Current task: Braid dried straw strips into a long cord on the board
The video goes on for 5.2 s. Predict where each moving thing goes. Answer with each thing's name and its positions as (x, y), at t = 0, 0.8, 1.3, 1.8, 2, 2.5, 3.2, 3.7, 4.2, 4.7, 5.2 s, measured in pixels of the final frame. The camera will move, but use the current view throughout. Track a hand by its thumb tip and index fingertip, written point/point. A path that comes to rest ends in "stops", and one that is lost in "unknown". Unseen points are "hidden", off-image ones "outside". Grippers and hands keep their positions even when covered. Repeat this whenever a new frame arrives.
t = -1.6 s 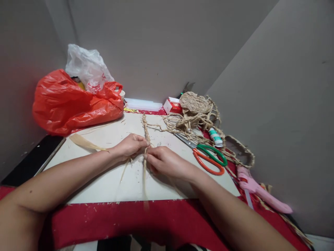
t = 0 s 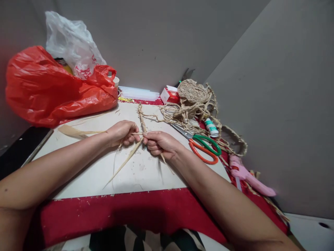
left hand: (139, 130)/(139, 131) (141, 131)/(143, 139) (144, 139)/(144, 144) (142, 142)/(143, 145) (143, 142)/(143, 145) (147, 148)/(149, 149) (145, 138)/(141, 141) (147, 139)/(141, 143) (145, 140)/(143, 145) (146, 141)/(141, 146) (147, 138)/(143, 142)
right hand: (143, 135)/(147, 141) (142, 135)/(147, 141) (142, 136)/(148, 141) (142, 136)/(145, 143) (142, 137)/(144, 142) (142, 141)/(149, 143) (146, 139)/(149, 141) (144, 140)/(149, 145) (149, 141)/(151, 149) (140, 155)/(148, 164) (141, 135)/(147, 145)

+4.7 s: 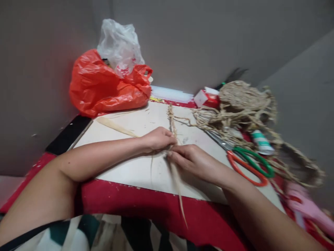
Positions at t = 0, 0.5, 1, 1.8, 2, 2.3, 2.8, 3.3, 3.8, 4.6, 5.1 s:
braided straw cord: (173, 128) (175, 126) (174, 125) (173, 128) (173, 128) (176, 118) (175, 126) (177, 128) (177, 129) (176, 129) (169, 135)
left hand: (179, 142)/(173, 146) (182, 139)/(177, 143) (177, 141)/(173, 145) (168, 151)/(167, 149) (170, 166)/(170, 165) (183, 143)/(179, 149) (175, 138)/(173, 145) (178, 144)/(172, 146) (176, 142)/(175, 150) (177, 141)/(175, 147) (175, 141)/(174, 146)
right hand: (172, 154)/(181, 166) (177, 135)/(181, 146) (176, 137)/(184, 145) (172, 141)/(182, 147) (172, 141)/(174, 145) (175, 140)/(178, 144) (174, 140)/(175, 146) (177, 144)/(174, 150) (174, 144)/(178, 153) (165, 174)/(175, 185) (149, 120)/(151, 126)

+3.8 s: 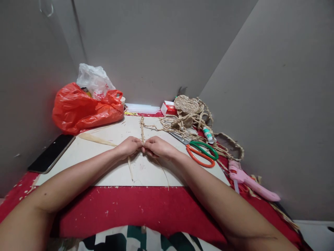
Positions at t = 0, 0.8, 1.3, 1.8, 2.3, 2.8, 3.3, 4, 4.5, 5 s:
braided straw cord: (142, 135) (139, 134) (140, 141) (137, 129) (140, 134) (141, 132) (139, 133) (138, 132) stops
wide dried straw strip: (95, 139) (95, 139) (95, 139) (98, 135) (151, 153) (156, 160) (148, 168) (142, 174) (141, 175) (161, 143)
left hand: (144, 145)/(144, 151) (144, 144)/(143, 148) (145, 144)/(144, 149) (143, 144)/(143, 146) (146, 145)/(142, 150) (144, 146)/(142, 151) (144, 143)/(143, 149) (141, 140)/(141, 146) (140, 139)/(139, 145) (139, 139)/(139, 145)
right hand: (142, 146)/(145, 152) (131, 167)/(140, 175) (120, 130)/(123, 135) (97, 133)/(97, 133) (148, 145)/(151, 147) (141, 140)/(145, 140) (142, 147)/(144, 147) (138, 152)/(144, 154) (141, 151)/(143, 153) (195, 99)/(201, 106)

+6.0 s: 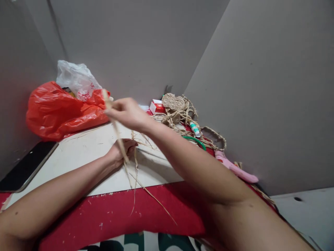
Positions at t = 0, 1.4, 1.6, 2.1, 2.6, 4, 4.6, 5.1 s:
wide dried straw strip: (117, 132) (85, 151) stops
left hand: (137, 143)/(136, 147) (138, 144)/(135, 149) (139, 144)/(135, 150) (138, 145)/(135, 151) (139, 145)/(135, 151) (140, 155)/(145, 154) (138, 144)/(138, 149) (138, 145)/(138, 151)
right hand: (106, 114)/(117, 121) (147, 146)/(147, 146) (143, 146)/(147, 145) (139, 147)/(138, 141) (138, 148)/(142, 152) (134, 147)/(140, 150) (136, 145)/(139, 149) (136, 146)/(138, 152)

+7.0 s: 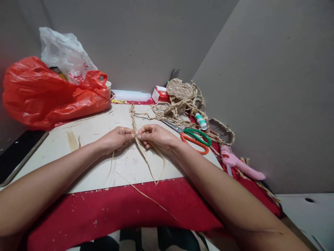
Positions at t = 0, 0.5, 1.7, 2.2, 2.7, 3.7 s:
left hand: (137, 136)/(134, 141) (137, 139)/(131, 144) (135, 138)/(127, 140) (137, 137)/(132, 142) (138, 133)/(133, 140) (140, 145)/(142, 148)
right hand: (136, 137)/(140, 135) (139, 137)/(142, 137) (139, 143)/(137, 145) (125, 166)/(130, 162) (132, 131)/(135, 140) (133, 140)/(142, 145)

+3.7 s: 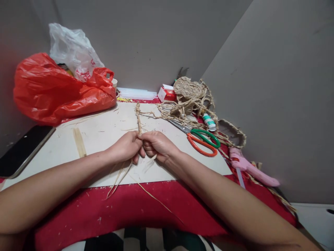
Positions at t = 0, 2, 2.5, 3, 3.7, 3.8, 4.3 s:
wide dried straw strip: (79, 142) (58, 151) (60, 137) (114, 154) (148, 177) (148, 178) (148, 196)
right hand: (139, 138)/(148, 143) (73, 143)/(82, 139) (67, 121)/(67, 120) (134, 110)/(124, 119) (151, 138)/(147, 139) (148, 141)/(144, 141) (139, 154)/(148, 162)

